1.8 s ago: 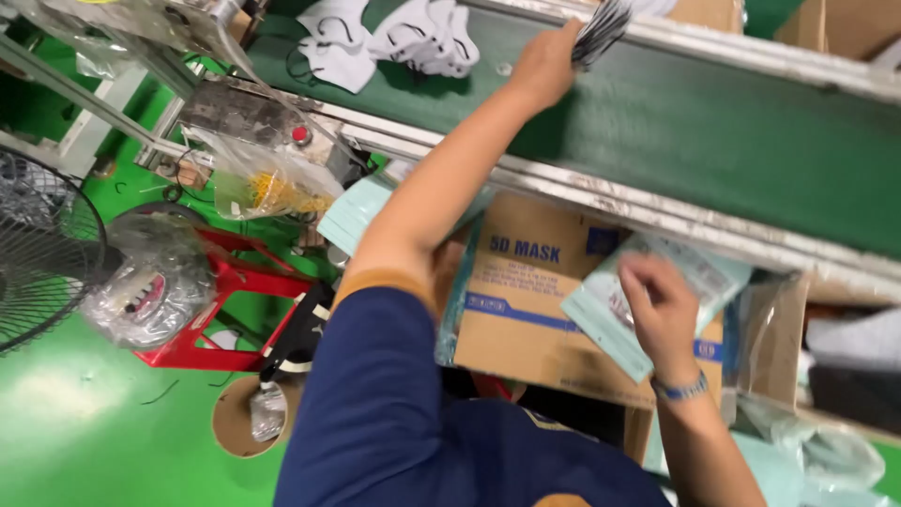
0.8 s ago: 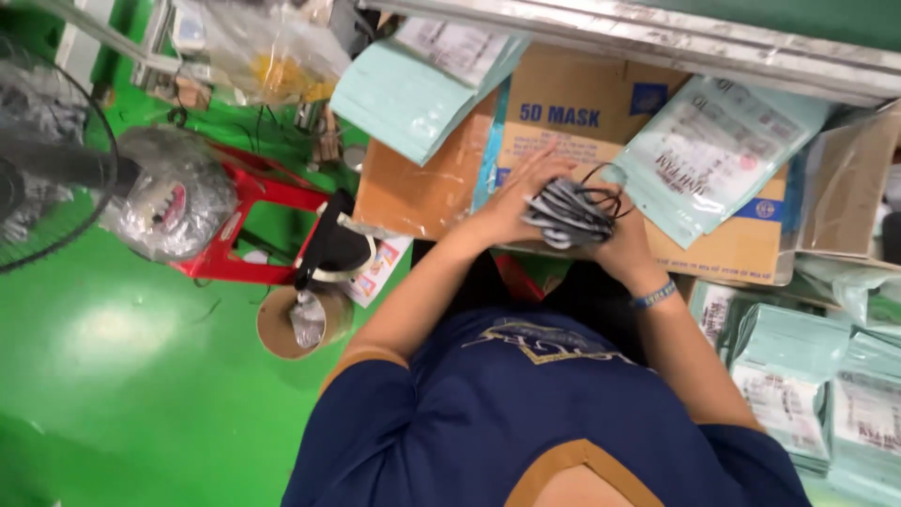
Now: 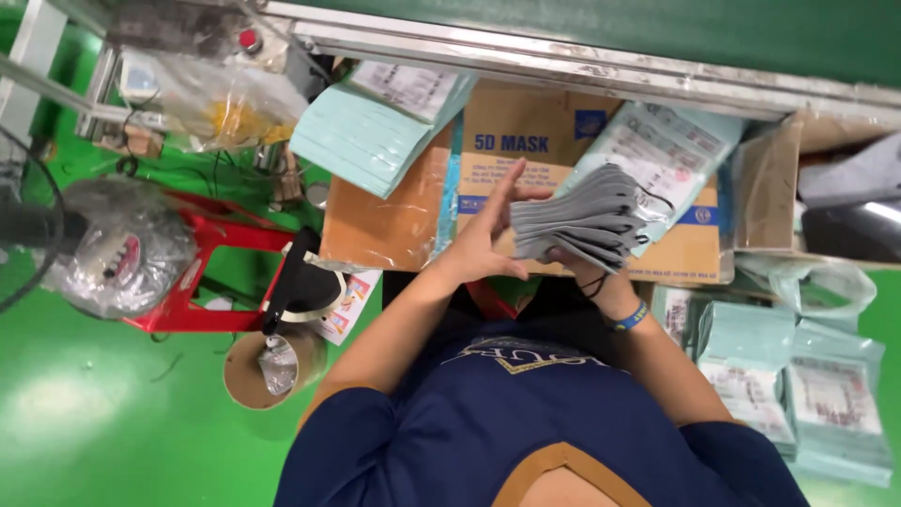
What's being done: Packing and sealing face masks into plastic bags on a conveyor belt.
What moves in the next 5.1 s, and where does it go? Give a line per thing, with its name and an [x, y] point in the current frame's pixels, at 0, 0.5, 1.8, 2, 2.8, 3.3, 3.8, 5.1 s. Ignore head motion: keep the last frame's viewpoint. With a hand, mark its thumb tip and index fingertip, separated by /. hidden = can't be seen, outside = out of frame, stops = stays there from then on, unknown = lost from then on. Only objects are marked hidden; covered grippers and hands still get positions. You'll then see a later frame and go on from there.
stack of grey face masks: [580, 218] [529, 225] [587, 184] [599, 216] [590, 285] [572, 296] hidden hidden
light blue plastic mask bag: [659, 162] [669, 161] [610, 179] [588, 211] [590, 267] [607, 274] hidden hidden
left hand: [539, 282]/[537, 177] [518, 227]/[522, 200] [559, 208]/[566, 199] [561, 241]/[585, 234] [567, 263]/[559, 249] [548, 263]/[546, 255] [571, 213]/[569, 190] outside
right hand: [548, 254]/[554, 227] [624, 224]/[629, 215] [553, 235]/[559, 188] [552, 268]/[546, 215] [609, 253]/[598, 239] [588, 257]/[582, 255] [788, 181]/[800, 169] [590, 123]/[600, 89]

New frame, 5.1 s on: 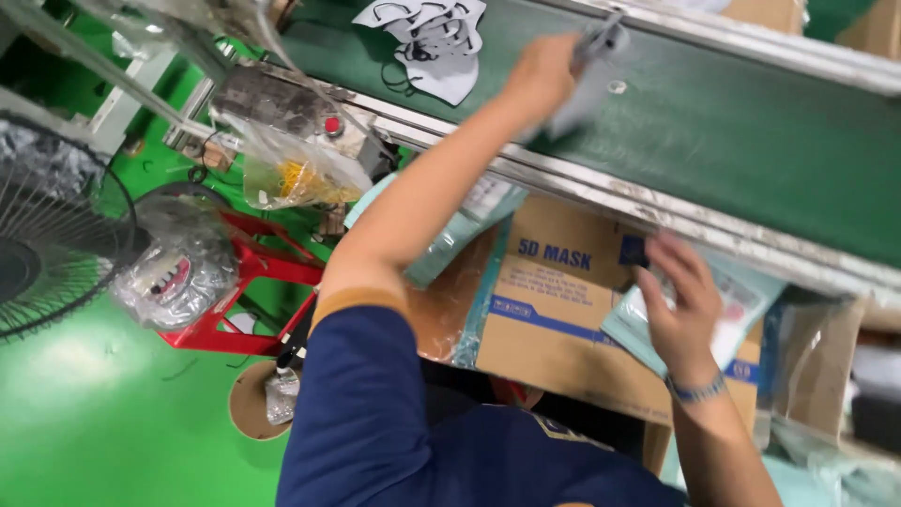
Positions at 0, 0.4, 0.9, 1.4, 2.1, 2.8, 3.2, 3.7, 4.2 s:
stack of grey face masks: [588, 70] [615, 314] [562, 363] [596, 376] [633, 403] [616, 372] [643, 338] [668, 380] [639, 458]
light blue plastic mask bag: [700, 310] [700, 310] [700, 310] [700, 310] [704, 296] [681, 388] [690, 354] [653, 366] [637, 436]
left hand: [580, 61]/[576, 54] [576, 343]/[582, 252] [551, 365]/[562, 322] [564, 384]/[571, 338] [617, 401]/[660, 347] [598, 364]/[615, 343] [599, 342]/[609, 325] [595, 353]/[613, 356] [614, 409]/[617, 384]
right hand: [638, 274]/[653, 245] [604, 341]/[610, 321] [562, 366]/[575, 346] [580, 373]/[581, 350] [655, 348]/[672, 340] [680, 373]/[667, 349] [601, 369]/[613, 335] [608, 428]/[611, 375] [646, 406]/[645, 396]

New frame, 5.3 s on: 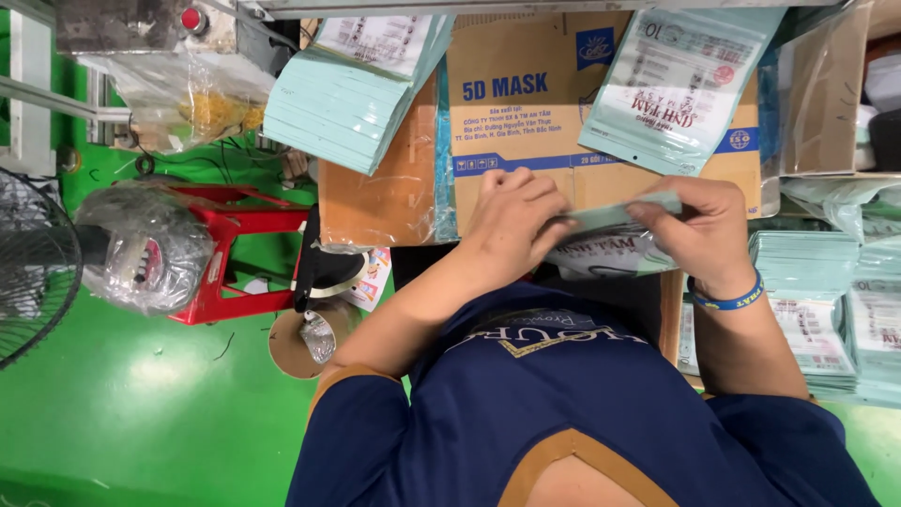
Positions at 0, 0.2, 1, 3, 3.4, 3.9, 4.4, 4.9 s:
stack of grey face masks: hidden hidden outside outside outside outside outside [518, 147]
grey face mask: hidden hidden hidden outside outside outside outside [513, 104]
left hand: [579, 230]/[571, 211] [582, 222]/[580, 210] [505, 176]/[502, 151] outside outside outside outside [499, 121]/[511, 102]
right hand: [635, 210]/[632, 206] [631, 214]/[630, 210] outside [887, 47]/outside outside outside outside [568, 136]/[527, 129]

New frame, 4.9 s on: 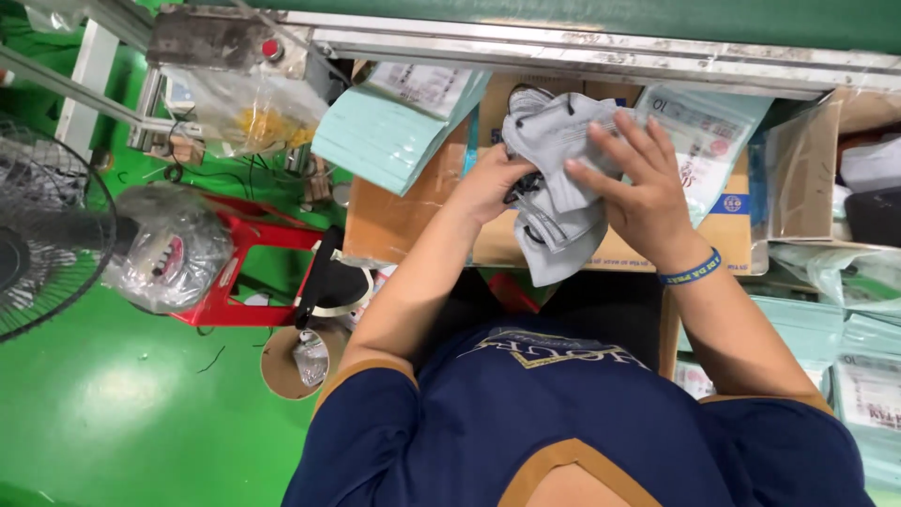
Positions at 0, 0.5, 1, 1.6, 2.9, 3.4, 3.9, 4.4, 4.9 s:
stack of grey face masks: [560, 180] [552, 160] [563, 161] [538, 146] [518, 163] [543, 213] [554, 214] [591, 220] [625, 249]
light blue plastic mask bag: [700, 145] [700, 145] [700, 145] [700, 145] [700, 145] [700, 145] [700, 145] [700, 145] [680, 135]
left hand: [537, 160]/[548, 146] [536, 165]/[541, 157] [542, 187]/[542, 117] [582, 221]/[543, 159] [516, 183]/[508, 154] [542, 243]/[530, 164] [541, 236]/[535, 181] [569, 240]/[569, 200] [608, 254]/[632, 190]
right hand: [604, 177]/[569, 166] [601, 174]/[606, 151] [607, 187]/[697, 97] [538, 213]/[549, 173] [555, 225]/[552, 196] [552, 232]/[562, 194] [570, 226]/[561, 178] [570, 267]/[584, 208] [645, 204]/[647, 193]

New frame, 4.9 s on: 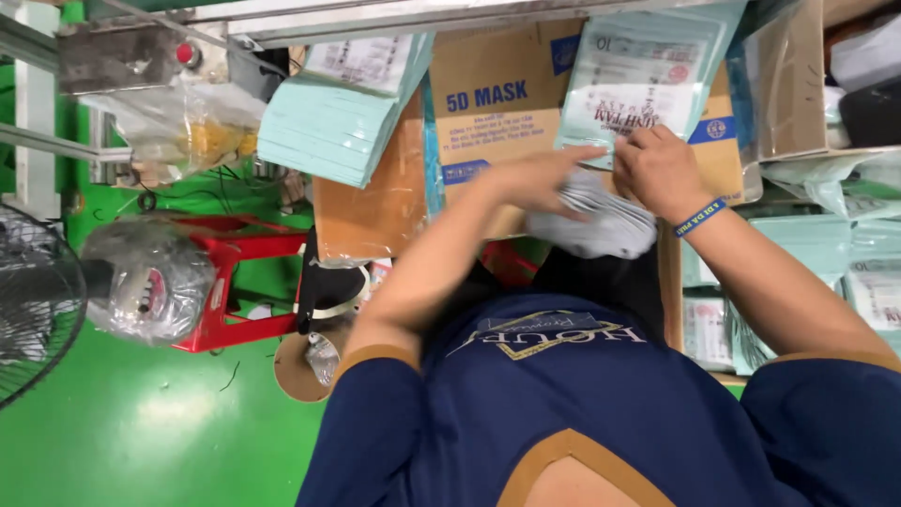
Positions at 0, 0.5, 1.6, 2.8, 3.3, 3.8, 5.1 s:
stack of grey face masks: [598, 218] [612, 221] [607, 292] [584, 255] [526, 260] hidden hidden
light blue plastic mask bag: [641, 87] [645, 113] [632, 288] [595, 254] [522, 259] hidden hidden
stack of grey face masks: hidden hidden outside outside outside outside [512, 177]
left hand: [584, 224]/[602, 152] [595, 229]/[609, 210] [608, 291]/[616, 278] [536, 219]/[521, 209] [489, 227]/[476, 220] [454, 19]/outside [505, 213]/[502, 140]
right hand: [618, 165]/[619, 152] [637, 132]/[618, 130] [592, 244]/[603, 177] [626, 202]/[624, 196] [565, 189]/[559, 180] unknown

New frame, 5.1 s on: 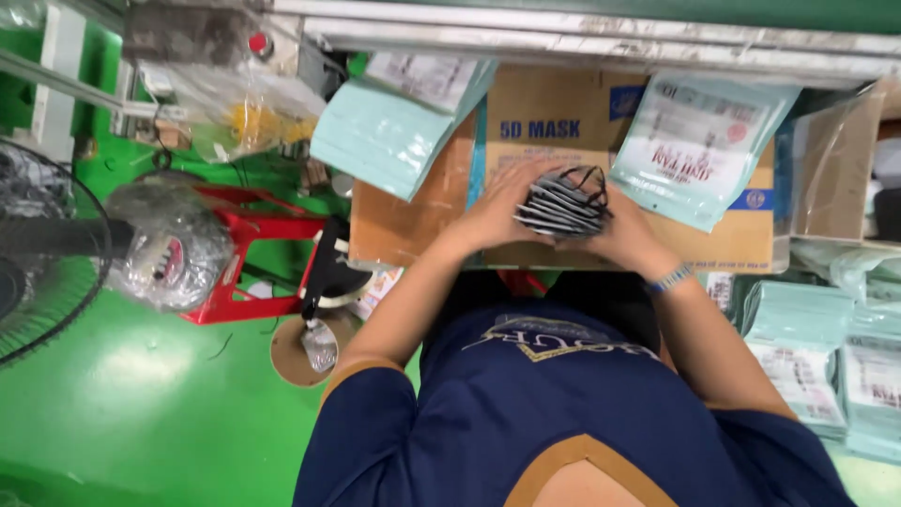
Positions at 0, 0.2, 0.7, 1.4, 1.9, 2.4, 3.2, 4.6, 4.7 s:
stack of grey face masks: [563, 203] [555, 221] [568, 256] [632, 259] [588, 181] [612, 168] [617, 274] [604, 271] [619, 254]
light blue plastic mask bag: [700, 148] [700, 148] [700, 148] [674, 152] [710, 169] [657, 165] [619, 265] [612, 265] [629, 247]
left hand: [547, 235]/[556, 163] [537, 229]/[546, 181] [534, 250]/[548, 216] [610, 256]/[629, 235] [568, 192]/[576, 174] [590, 183]/[596, 169] [596, 247]/[592, 232] [562, 233]/[551, 222] [559, 220]/[546, 203]
right hand: [562, 246]/[570, 182] [566, 231]/[567, 199] [632, 220]/[626, 201] [682, 167]/[665, 159] [616, 189]/[627, 143] [585, 219]/[599, 169] [623, 230]/[620, 215] [628, 220]/[618, 209] [654, 191]/[650, 184]

